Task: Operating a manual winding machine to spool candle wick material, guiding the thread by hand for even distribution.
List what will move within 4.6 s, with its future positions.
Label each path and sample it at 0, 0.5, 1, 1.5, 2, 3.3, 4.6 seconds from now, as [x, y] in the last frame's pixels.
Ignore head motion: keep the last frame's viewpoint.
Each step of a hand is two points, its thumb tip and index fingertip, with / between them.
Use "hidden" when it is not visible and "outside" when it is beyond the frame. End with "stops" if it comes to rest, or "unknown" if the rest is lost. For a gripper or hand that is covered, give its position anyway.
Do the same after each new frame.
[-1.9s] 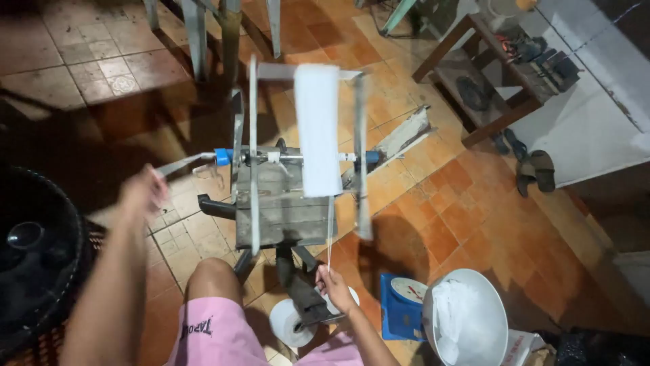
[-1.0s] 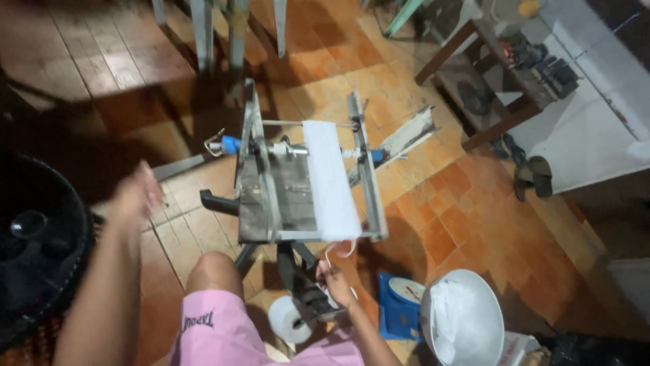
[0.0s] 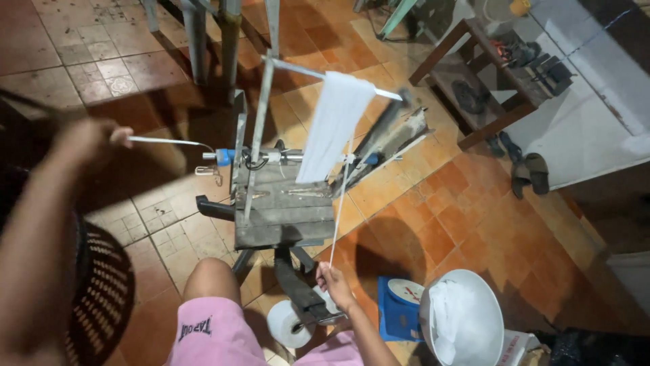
metal winding reel with white wick skein: [315, 137] [322, 158] [302, 172] [319, 142] [297, 169] [307, 161] [311, 165]
thin white crank handle: [160, 140] [215, 207] [207, 133] [167, 144] [215, 190] [209, 192] [200, 200]
left hand: [129, 138]/[124, 149] [215, 234]/[223, 258] [184, 124]/[192, 131] [136, 141]/[146, 150] [226, 203]/[225, 210] [214, 227]/[214, 192] [189, 229]/[194, 200]

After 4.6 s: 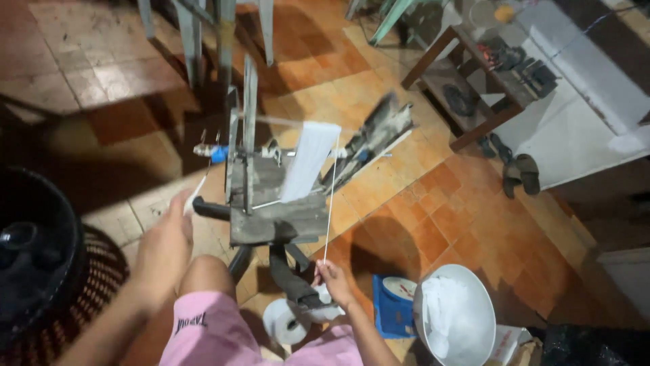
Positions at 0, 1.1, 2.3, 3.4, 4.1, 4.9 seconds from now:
metal winding reel with white wick skein: [302, 159] [300, 143] [322, 163] [300, 166] [324, 150] [303, 169]
thin white crank handle: [196, 192] [170, 169] [159, 154] [202, 187] [213, 154] [237, 182]
white wick strand: [330, 213] [328, 224] [350, 224] [324, 251] [352, 218] [345, 250]
left hand: [185, 219]/[190, 192] [145, 186]/[154, 177] [131, 171]/[131, 143] [188, 210]/[191, 217] [214, 174]/[229, 161] [211, 233]/[211, 211]

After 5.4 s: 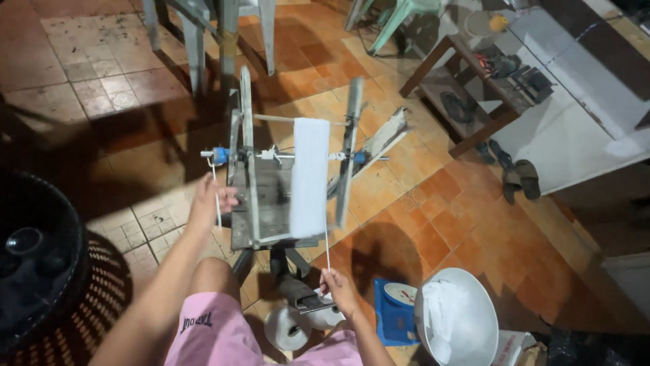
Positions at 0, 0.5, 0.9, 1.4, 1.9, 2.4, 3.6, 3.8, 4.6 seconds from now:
metal winding reel with white wick skein: [300, 168] [303, 161] [303, 161] [303, 161] [308, 164] [313, 175] [306, 176] [320, 156] [305, 167]
thin white crank handle: [216, 198] [255, 179] [255, 179] [249, 192] [225, 145] [179, 128] [184, 112] [174, 136] [189, 144]
white wick strand: [327, 244] [324, 224] [324, 223] [328, 226] [326, 228] [351, 240] [342, 251] [349, 218] [327, 220]
left hand: [214, 179]/[210, 173] [206, 190]/[208, 162] [249, 198]/[245, 193] [255, 195]/[239, 190] [232, 158]/[238, 158] [157, 103]/[147, 112] [163, 93]/[170, 77] [149, 126]/[141, 132] [221, 166]/[201, 159]
right hand: [323, 270]/[322, 284] [324, 271]/[322, 285] [325, 272]/[324, 284] [328, 275]/[326, 287] [326, 271]/[321, 284] [326, 269]/[324, 284] [324, 259]/[323, 273] [323, 255]/[321, 269] [322, 244]/[318, 252]

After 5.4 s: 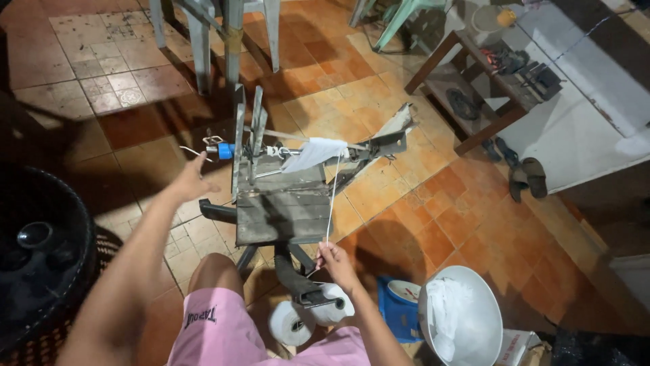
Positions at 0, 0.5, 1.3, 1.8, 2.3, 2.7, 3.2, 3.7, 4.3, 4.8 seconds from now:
metal winding reel with white wick skein: [310, 153] [308, 168] [318, 154] [304, 168] [322, 137] [312, 154] [305, 169] [304, 163] stops
thin white crank handle: [195, 153] [220, 182] [192, 144] [226, 194] [217, 139] [179, 118] [226, 177] [225, 185] [219, 180] [219, 180]
white wick strand: [332, 201] [331, 245] [334, 208] [333, 245] [343, 209] [333, 213] [334, 245] [316, 244] [316, 229] [302, 245]
left hand: [216, 195]/[203, 155] [219, 203]/[216, 166] [175, 126]/[170, 130] [230, 232]/[215, 198] [221, 143]/[225, 133] [169, 116]/[167, 98] [207, 169]/[229, 159] [227, 180]/[235, 177] [221, 183]/[231, 180] [221, 184]/[232, 181]
right hand: [320, 244]/[317, 255] [325, 248]/[320, 259] [324, 246]/[322, 259] [324, 250]/[322, 264] [328, 252]/[326, 266] [322, 247]/[321, 261] [309, 241]/[307, 254] [311, 253]/[307, 263] [330, 192]/[334, 173] [335, 164]/[334, 159]

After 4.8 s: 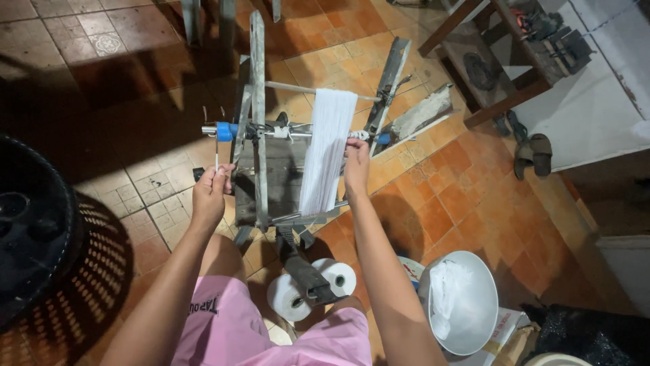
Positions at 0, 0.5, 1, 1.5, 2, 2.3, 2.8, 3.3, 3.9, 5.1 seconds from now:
metal winding reel with white wick skein: [317, 144] [317, 144] [317, 144] [317, 144] [317, 144] [317, 146] [322, 159] [332, 165] [355, 122] [361, 146]
thin white crank handle: [216, 165] [217, 164] [218, 164] [219, 164] [219, 163] [218, 165] [218, 183] [224, 187] [229, 98] [224, 166]
white wick strand: [313, 226] [313, 226] [313, 226] [313, 226] [313, 226] [313, 226] [313, 226] [337, 254] [367, 192] [371, 203]
left hand: [219, 170]/[232, 167] [221, 169]/[234, 166] [224, 169]/[237, 166] [223, 170]/[236, 166] [224, 168]/[237, 166] [221, 175]/[226, 166] [220, 212]/[207, 182] [221, 242]/[236, 201] [226, 90]/[227, 104] [204, 109]/[217, 106]
right hand: [351, 149]/[350, 143] [352, 144]/[343, 143] [347, 124]/[336, 140] [314, 158]/[324, 149] [311, 153]/[319, 145] [316, 158]/[326, 147] [356, 228]/[379, 223] [356, 230]/[381, 235] [362, 239]/[354, 248] [352, 254]/[342, 262]

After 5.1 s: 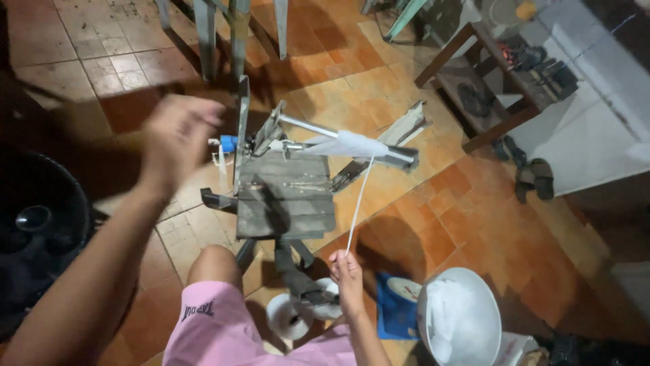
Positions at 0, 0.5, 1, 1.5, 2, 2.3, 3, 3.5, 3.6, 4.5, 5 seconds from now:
metal winding reel with white wick skein: [335, 145] [312, 161] [312, 160] [330, 161] [320, 151] [313, 156] [329, 136] [306, 149] [312, 152] [314, 170] [320, 129]
thin white crank handle: [221, 163] [215, 173] [221, 148] [196, 106] [213, 187] [226, 134] [169, 141] [195, 181] [213, 191] [223, 183] [187, 110]
white wick strand: [359, 207] [326, 246] [328, 254] [351, 225] [346, 211] [344, 213] [365, 204] [343, 221] [348, 210] [359, 239] [354, 210]
left hand: [206, 116]/[216, 114] [222, 190]/[204, 165] [228, 165]/[230, 146] [181, 103]/[187, 77] [211, 219]/[209, 194] [238, 157]/[243, 142] [143, 152]/[146, 150] [179, 205]/[185, 207] [201, 224]/[206, 215] [228, 211]/[229, 228] [157, 96]/[142, 118]
right hand: [341, 253]/[332, 261] [345, 256]/[336, 266] [342, 257]/[334, 267] [343, 258]/[334, 268] [344, 258]/[336, 266] [345, 258]/[337, 266] [348, 260]/[337, 271] stops

